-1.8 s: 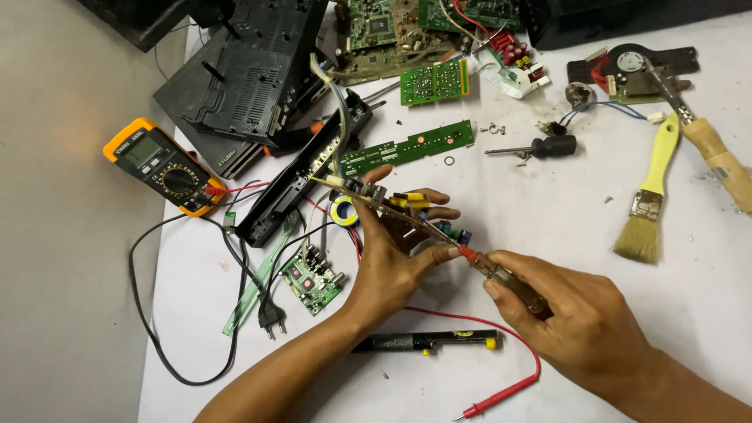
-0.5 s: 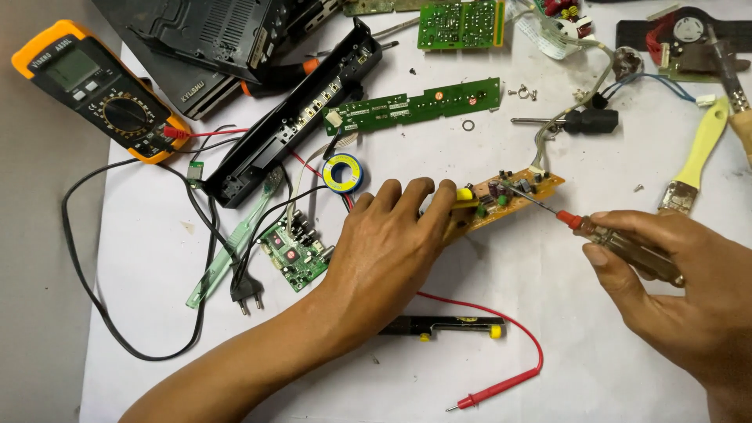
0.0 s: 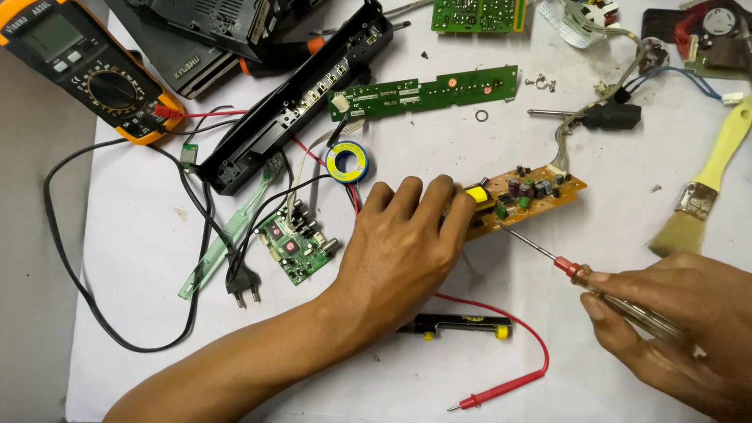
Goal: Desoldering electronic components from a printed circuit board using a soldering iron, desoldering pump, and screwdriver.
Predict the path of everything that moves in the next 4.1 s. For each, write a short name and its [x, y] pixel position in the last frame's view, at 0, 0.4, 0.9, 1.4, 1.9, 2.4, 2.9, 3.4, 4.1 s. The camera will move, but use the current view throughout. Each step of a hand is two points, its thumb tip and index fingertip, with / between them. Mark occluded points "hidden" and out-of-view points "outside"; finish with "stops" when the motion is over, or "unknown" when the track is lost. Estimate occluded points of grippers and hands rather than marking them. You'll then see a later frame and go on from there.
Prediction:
screwdriver with clear handle and red collar: [593, 283] [593, 286] [568, 290] [557, 294] [559, 285] [558, 281] [561, 268] [556, 276] [557, 267]
left hand: [440, 205]/[451, 207] [471, 206]/[455, 222] [498, 212]/[460, 242] [494, 216]/[464, 240] [454, 213]/[460, 204] [443, 212]/[457, 198] [438, 209]/[455, 199] [440, 208]/[456, 193] [430, 211]/[452, 216]
right hand: [591, 308]/[584, 282] [582, 301]/[578, 270] [561, 317]/[554, 289] [546, 306]/[563, 283] [544, 304]/[549, 288] [548, 305]/[547, 282] [552, 287]/[547, 260] [550, 297]/[554, 295] [549, 286]/[545, 279]

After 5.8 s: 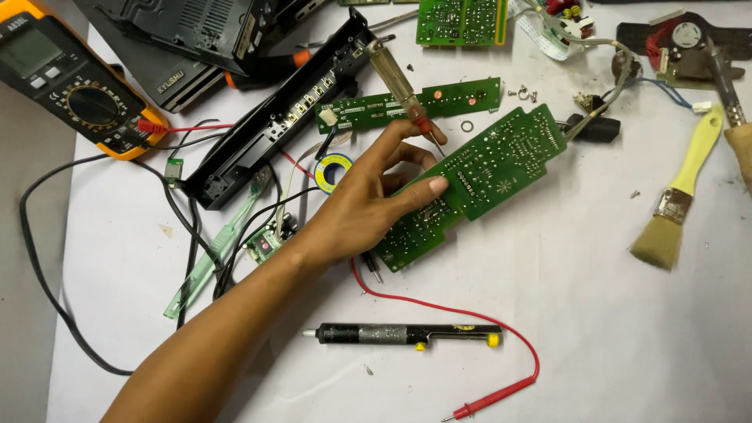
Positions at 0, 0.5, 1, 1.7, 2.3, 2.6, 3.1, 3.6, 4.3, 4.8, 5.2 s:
soldering iron with wooden handle: hidden hidden [631, 219] [591, 225] [592, 224] [596, 224] [593, 223] [592, 224] stops

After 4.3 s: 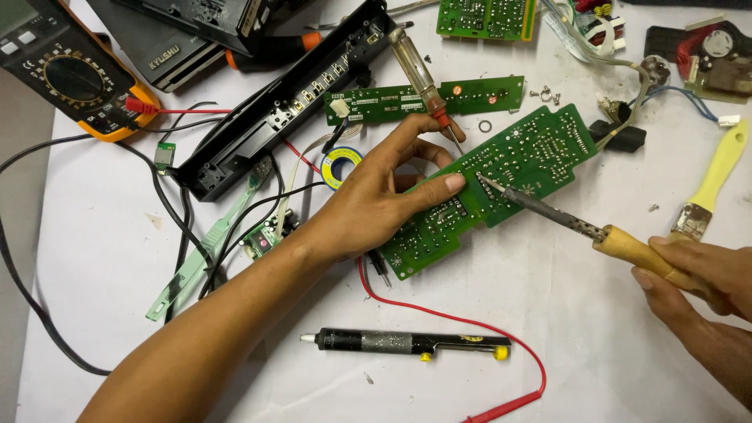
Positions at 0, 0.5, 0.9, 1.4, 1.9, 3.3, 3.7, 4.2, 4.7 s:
screwdriver with clear handle and red collar: [428, 90] [427, 91] [428, 92] [441, 98] [450, 100] [462, 103] stops
soldering iron with wooden handle: [610, 240] [610, 241] [611, 242] [617, 248] [618, 251] [617, 263] stops
left hand: [460, 181]/[458, 143] [460, 180]/[454, 142] [462, 183]/[457, 142] [465, 189]/[465, 151] [469, 195]/[471, 150] [472, 198]/[472, 153] [471, 198]/[476, 143] [471, 198]/[473, 149] [471, 198]/[471, 148]
right hand: [644, 282]/[660, 237] [645, 286]/[660, 240] [646, 282]/[660, 244] [657, 291]/[663, 249] [661, 295]/[670, 253] [638, 316]/[661, 271] [639, 322]/[669, 271] [672, 321]/[639, 283] [643, 329]/[664, 274]

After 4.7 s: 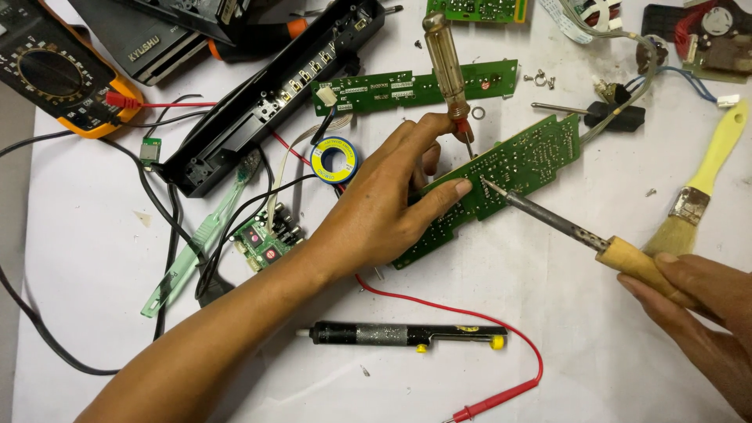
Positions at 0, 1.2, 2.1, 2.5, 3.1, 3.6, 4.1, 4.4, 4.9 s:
right hand: [642, 314]/[663, 259] [650, 314]/[651, 258] [641, 302]/[661, 259] [642, 299]/[648, 258] [635, 301]/[654, 259] [635, 301]/[652, 258] [639, 314]/[642, 269] [640, 308]/[645, 252] [638, 306]/[651, 265]

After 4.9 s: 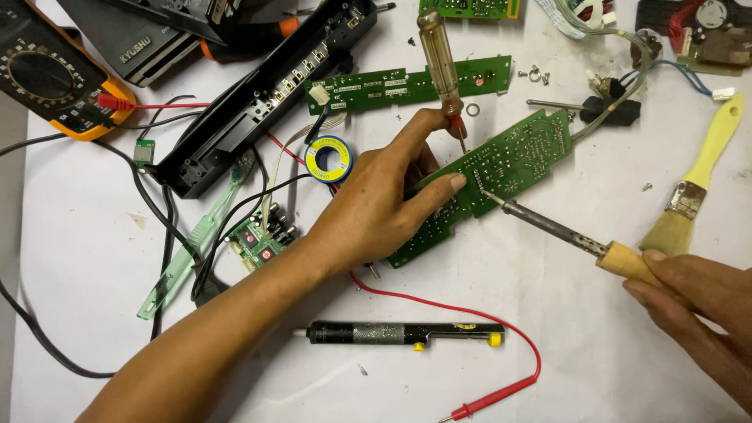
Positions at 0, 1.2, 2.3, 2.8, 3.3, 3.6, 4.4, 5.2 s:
green and orange circuit board with yellow transformer: [482, 184] [476, 188] [502, 211] [498, 208] [489, 187] [491, 190] [496, 217] [493, 214]
screwdriver with clear handle and red collar: [445, 83] [557, 359] stops
soldering iron with wooden handle: [611, 255] hidden hidden hidden hidden outside outside outside
left hand: [460, 180]/[461, 129] [457, 179]/[448, 138] [474, 207]/[477, 222] [461, 209]/[480, 208] [401, 196]/[472, 185] [416, 190]/[476, 182] [486, 272]/[471, 261] [489, 249]/[464, 255]

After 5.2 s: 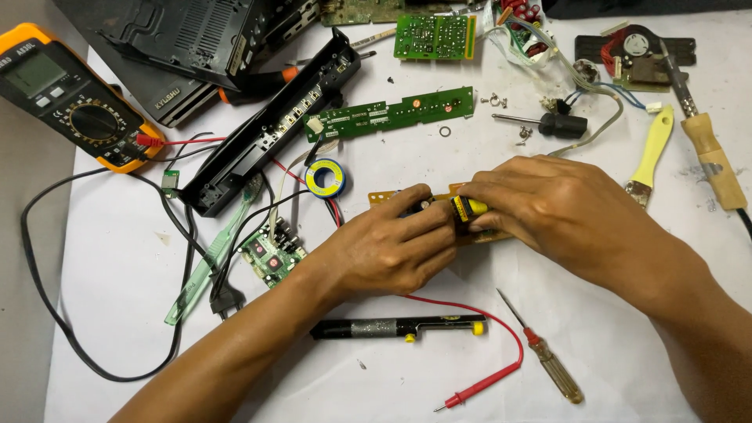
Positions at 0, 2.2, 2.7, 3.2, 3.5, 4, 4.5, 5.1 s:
green and orange circuit board with yellow transformer: [461, 214] [453, 211] [442, 150] [417, 164] [398, 159] [399, 153] [411, 153] [411, 153]
soldering iron with wooden handle: [698, 127] [697, 125] [687, 135] [671, 151] [569, 218] [533, 207] [518, 209] [520, 207]
left hand: [454, 239]/[437, 249] [462, 225]/[459, 194] [409, 159]/[421, 136] [408, 180]/[414, 139] [395, 183]/[397, 141] [400, 177]/[400, 139] [406, 180]/[410, 149] [407, 181]/[410, 150]
right hand: [486, 223]/[463, 188] [690, 158]/[713, 139] unknown

